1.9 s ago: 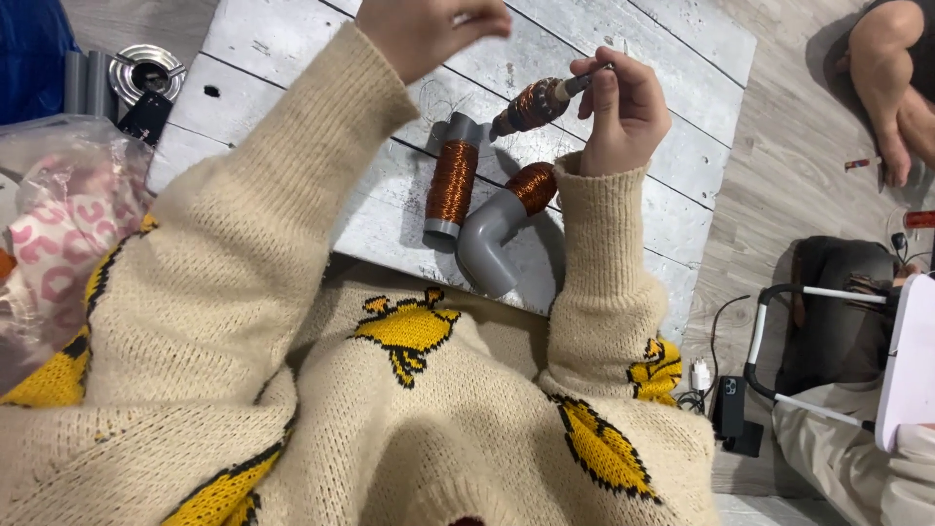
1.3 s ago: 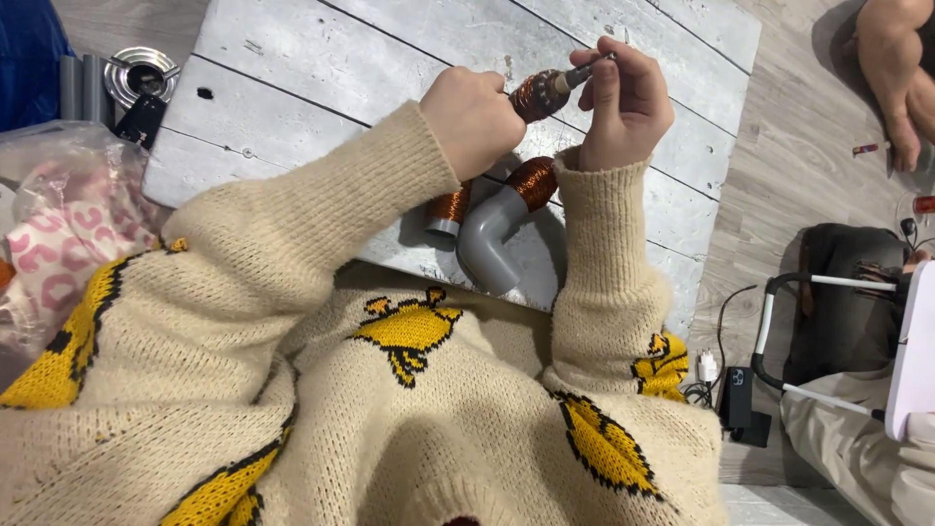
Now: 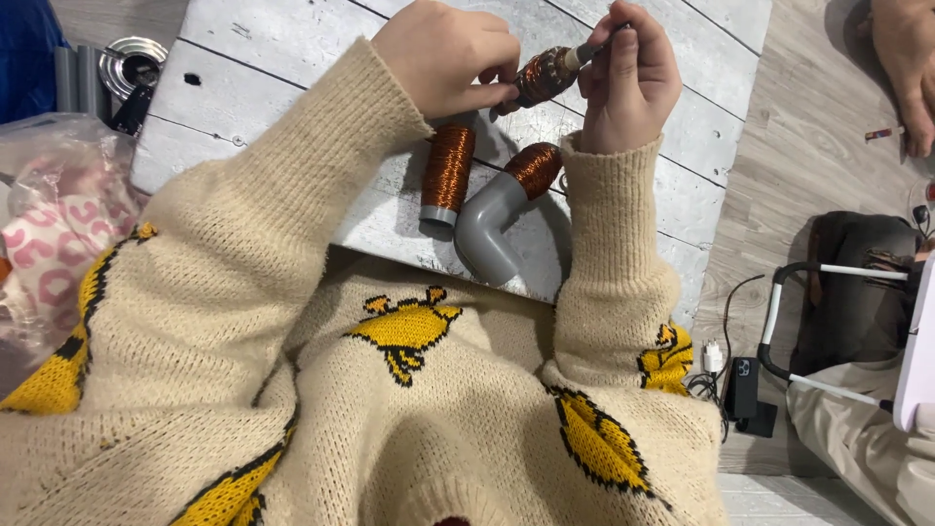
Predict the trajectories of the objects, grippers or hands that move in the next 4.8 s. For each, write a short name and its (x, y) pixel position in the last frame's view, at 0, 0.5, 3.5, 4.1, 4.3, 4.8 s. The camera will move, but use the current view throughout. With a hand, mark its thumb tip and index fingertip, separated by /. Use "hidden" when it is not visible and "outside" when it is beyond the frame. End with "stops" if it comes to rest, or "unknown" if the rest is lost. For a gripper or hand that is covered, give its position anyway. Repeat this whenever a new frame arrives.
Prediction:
motor armature wound with copper wire: (546, 76) (537, 78) (533, 91) (534, 92) (533, 95) (525, 93)
left hand: (512, 90)/(488, 75) (508, 101)/(488, 101) (510, 61)/(475, 48) (511, 64)/(474, 50) (509, 78)/(473, 63) (489, 64)/(483, 62)
right hand: (624, 32)/(612, 12) (605, 39)/(588, 26) (598, 38)/(575, 37) (589, 35)/(594, 39) (583, 45)/(581, 42) (584, 56)/(572, 45)

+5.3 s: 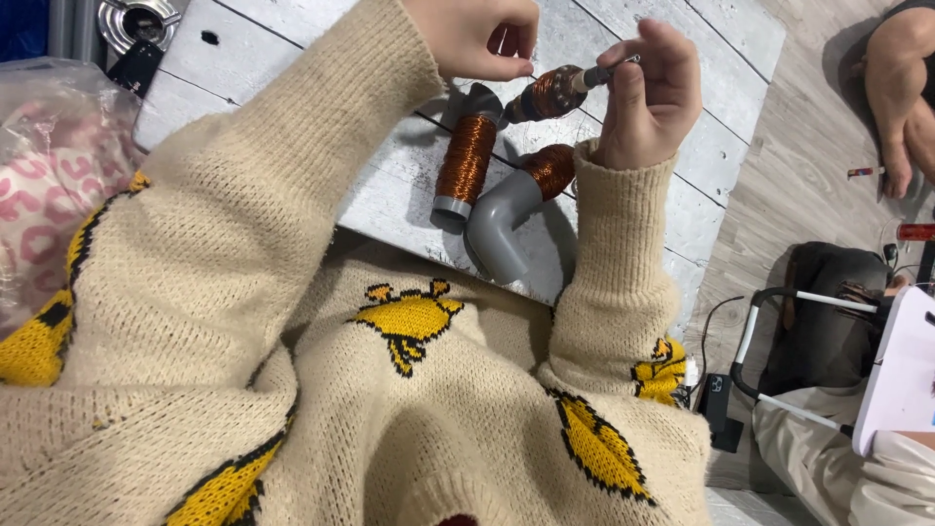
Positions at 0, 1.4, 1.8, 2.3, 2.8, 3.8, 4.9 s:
motor armature wound with copper wire: (552, 94) (557, 96) (554, 95) (556, 99) (557, 98) (562, 93) (571, 87)
left hand: (532, 67)/(519, 59) (534, 90)/(523, 74) (532, 90)/(553, 76) (528, 103)/(532, 84) (525, 93)/(524, 93) (502, 175)/(486, 176) unknown
right hand: (626, 59)/(645, 27) (627, 54)/(613, 49) (627, 55)/(612, 44) (616, 57)/(618, 63) (630, 56)/(613, 55) (642, 53)/(609, 61) (672, 44)/(639, 52)

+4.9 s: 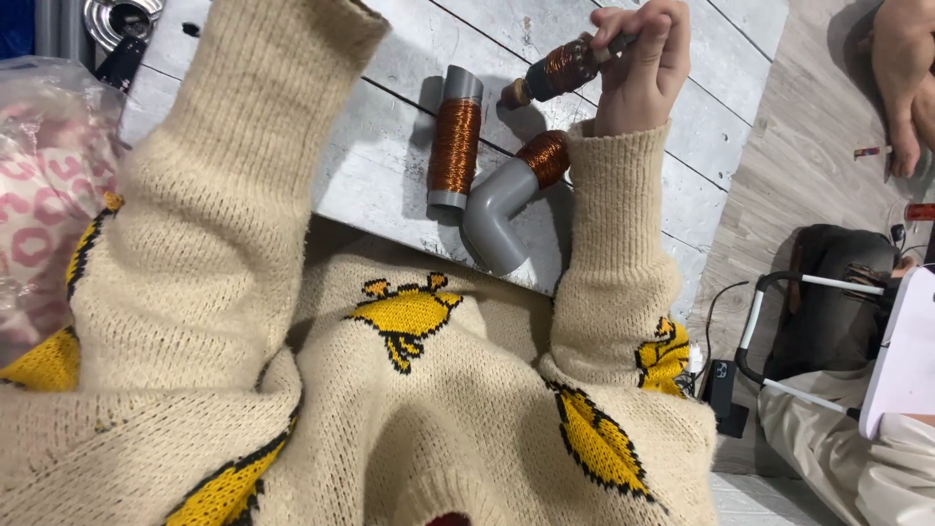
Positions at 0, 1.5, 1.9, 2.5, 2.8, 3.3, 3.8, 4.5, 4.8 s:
motor armature wound with copper wire: (564, 69) (543, 81) (542, 78) (546, 85) (543, 84) (542, 84) (550, 87) stops
right hand: (668, 19)/(634, 29) (628, 36)/(611, 25) (630, 36)/(615, 25) (623, 40)/(612, 37) (622, 38)/(606, 40) (624, 38)/(603, 36) (625, 33)/(619, 44) (624, 37)/(594, 32) (618, 46)/(611, 9)

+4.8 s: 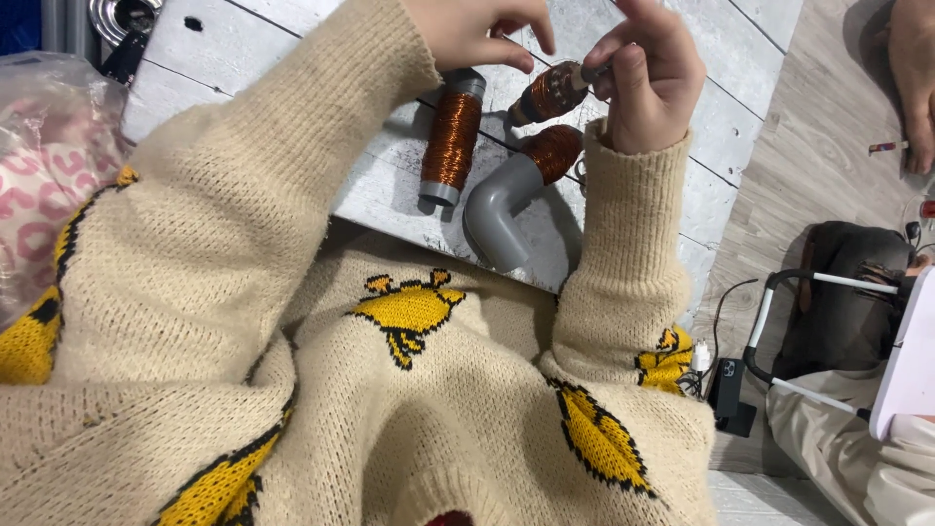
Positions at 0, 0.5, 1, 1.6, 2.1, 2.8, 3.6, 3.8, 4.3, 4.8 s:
left hand: (534, 71)/(543, 54) (532, 87)/(536, 71) (526, 58)/(520, 54) (526, 71)/(557, 71) (535, 78)/(536, 77) (535, 95)/(541, 76) (529, 98)/(549, 79) (535, 98)/(546, 81) (530, 80)/(540, 62) (519, 66)/(533, 49)
right hand: (629, 43)/(622, 5) (643, 28)/(623, 22) (636, 22)/(646, 45) (626, 42)/(611, 43) (617, 33)/(621, 38) (615, 35)/(628, 34) (631, 40)/(618, 37) (619, 35)/(627, 27) (620, 36)/(614, 33) (627, 40)/(606, 24)

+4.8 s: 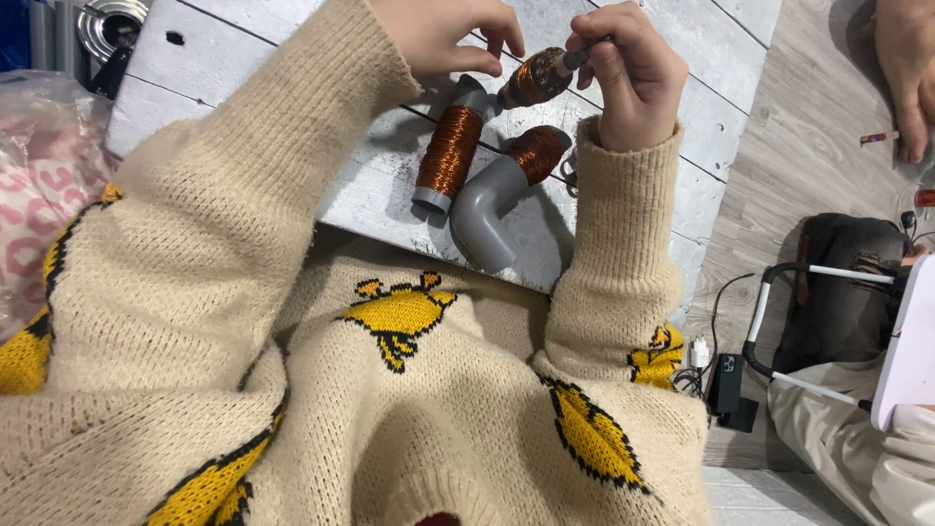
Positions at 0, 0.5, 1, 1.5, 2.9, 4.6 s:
motor armature wound with copper wire: (539, 77) (537, 76) (539, 78) (536, 78) (531, 66) (516, 69)
left hand: (499, 70)/(513, 52) (510, 71)/(532, 54) (503, 76)/(519, 60) (499, 70)/(518, 50) (529, 1)/(486, 36) (545, 35)/(556, 19)
right hand: (600, 40)/(580, 25) (601, 39)/(580, 19) (596, 38)/(610, 43) (604, 42)/(598, 40) (541, 41)/(573, 9) (524, 51)/(541, 35)

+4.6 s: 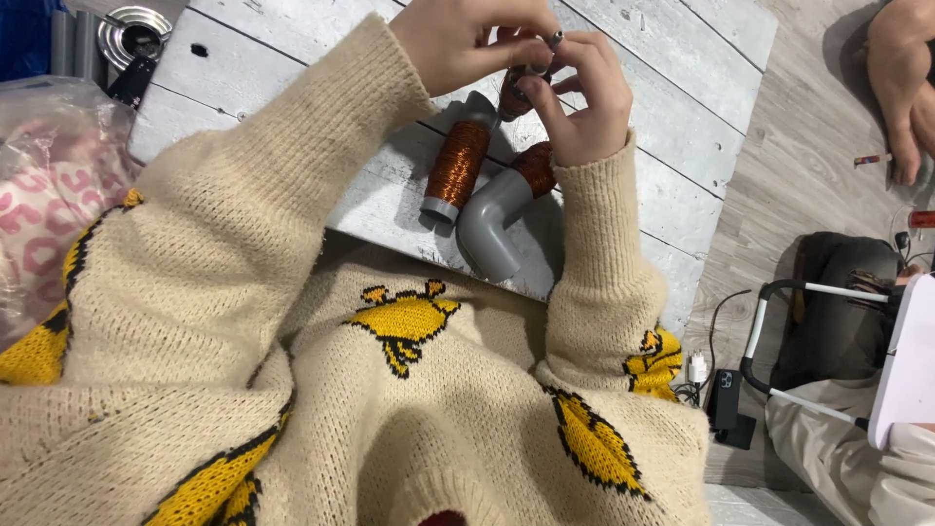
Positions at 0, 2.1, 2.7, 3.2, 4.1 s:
motor armature wound with copper wire: (520, 86) (558, 51) (551, 56) stops
left hand: (548, 56)/(559, 41) (534, 34)/(506, 27) (516, 66)/(520, 19) unknown
right hand: (528, 70)/(544, 55) (563, 87)/(600, 33) (550, 97)/(591, 46) (553, 93)/(599, 39) (558, 82)/(581, 42)

